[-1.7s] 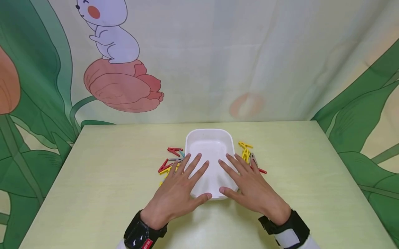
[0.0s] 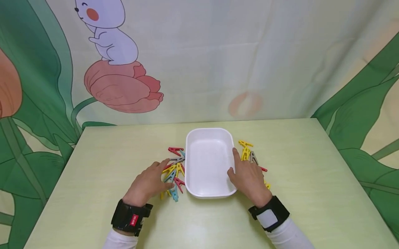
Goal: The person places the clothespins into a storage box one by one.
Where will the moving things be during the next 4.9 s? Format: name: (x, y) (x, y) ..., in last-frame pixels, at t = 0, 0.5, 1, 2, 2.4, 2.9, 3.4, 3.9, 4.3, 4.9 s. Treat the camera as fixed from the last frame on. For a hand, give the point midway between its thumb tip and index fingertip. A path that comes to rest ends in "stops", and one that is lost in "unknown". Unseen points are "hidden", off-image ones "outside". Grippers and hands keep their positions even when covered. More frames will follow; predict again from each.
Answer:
yellow clothespin: (165, 194) (165, 194) (165, 194) (162, 190) (161, 187) (168, 161) (183, 153) (198, 155) (205, 156) (209, 164)
left hand: (171, 166) (169, 171) (168, 173) (166, 172) (165, 170) (173, 155) (185, 149) (197, 146) (203, 146) (208, 147)

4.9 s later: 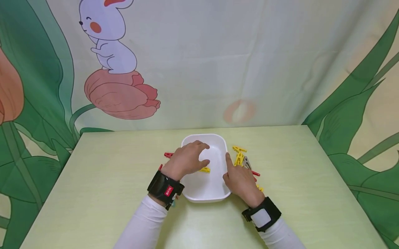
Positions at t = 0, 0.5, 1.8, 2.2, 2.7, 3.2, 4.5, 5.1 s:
light blue clothespin: (170, 200) (170, 200) (170, 200) (170, 200) (170, 204) (172, 203) (180, 173) (198, 156)
left hand: (203, 152) (197, 152) (169, 186) (173, 195) (172, 196) (172, 194) (178, 169) (194, 154)

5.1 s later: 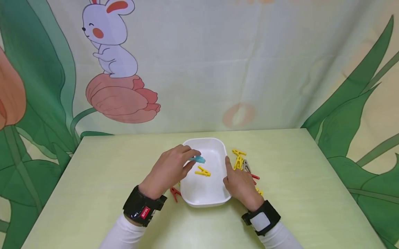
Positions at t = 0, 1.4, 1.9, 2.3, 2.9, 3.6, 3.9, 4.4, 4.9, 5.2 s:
left hand: (194, 157) (203, 152) (202, 153) (190, 153) (174, 161) (167, 174) (167, 176) stops

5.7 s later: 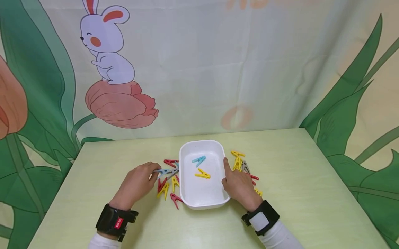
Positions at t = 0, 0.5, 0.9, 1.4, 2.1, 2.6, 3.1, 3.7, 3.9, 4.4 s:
gray-blue clothespin: (163, 171) (168, 160) (177, 155) (194, 158) (200, 170) (197, 176) (191, 173) stops
left hand: (161, 168) (166, 158) (175, 153) (189, 155) (197, 156) (195, 161) (192, 158) (172, 161) (171, 167) (170, 179)

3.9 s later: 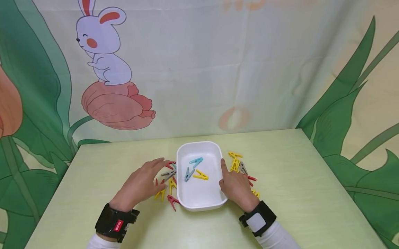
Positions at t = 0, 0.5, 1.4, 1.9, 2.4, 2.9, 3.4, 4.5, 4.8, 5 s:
red clothespin: (173, 201) (173, 201) (173, 201) (172, 205) (168, 199) (163, 185) (165, 164) (195, 157) (200, 158) (202, 157)
left hand: (168, 169) (167, 181) (169, 194) (168, 195) (165, 188) (159, 177) (158, 159) (186, 153) (192, 153) (193, 153)

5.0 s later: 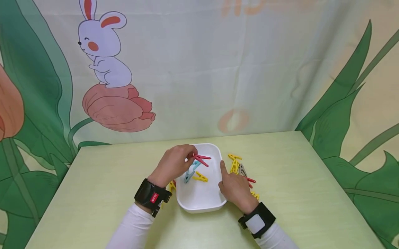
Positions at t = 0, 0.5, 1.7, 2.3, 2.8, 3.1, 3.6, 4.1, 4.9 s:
red clothespin: (201, 159) (211, 174) stops
yellow clothespin: (160, 200) (160, 200) (160, 200) (160, 200) (161, 204) (160, 206) (158, 201) (157, 190) (169, 169)
left hand: (193, 154) (196, 155) (166, 169) (166, 189) (166, 199) (165, 201) (163, 195) (163, 185) (174, 167)

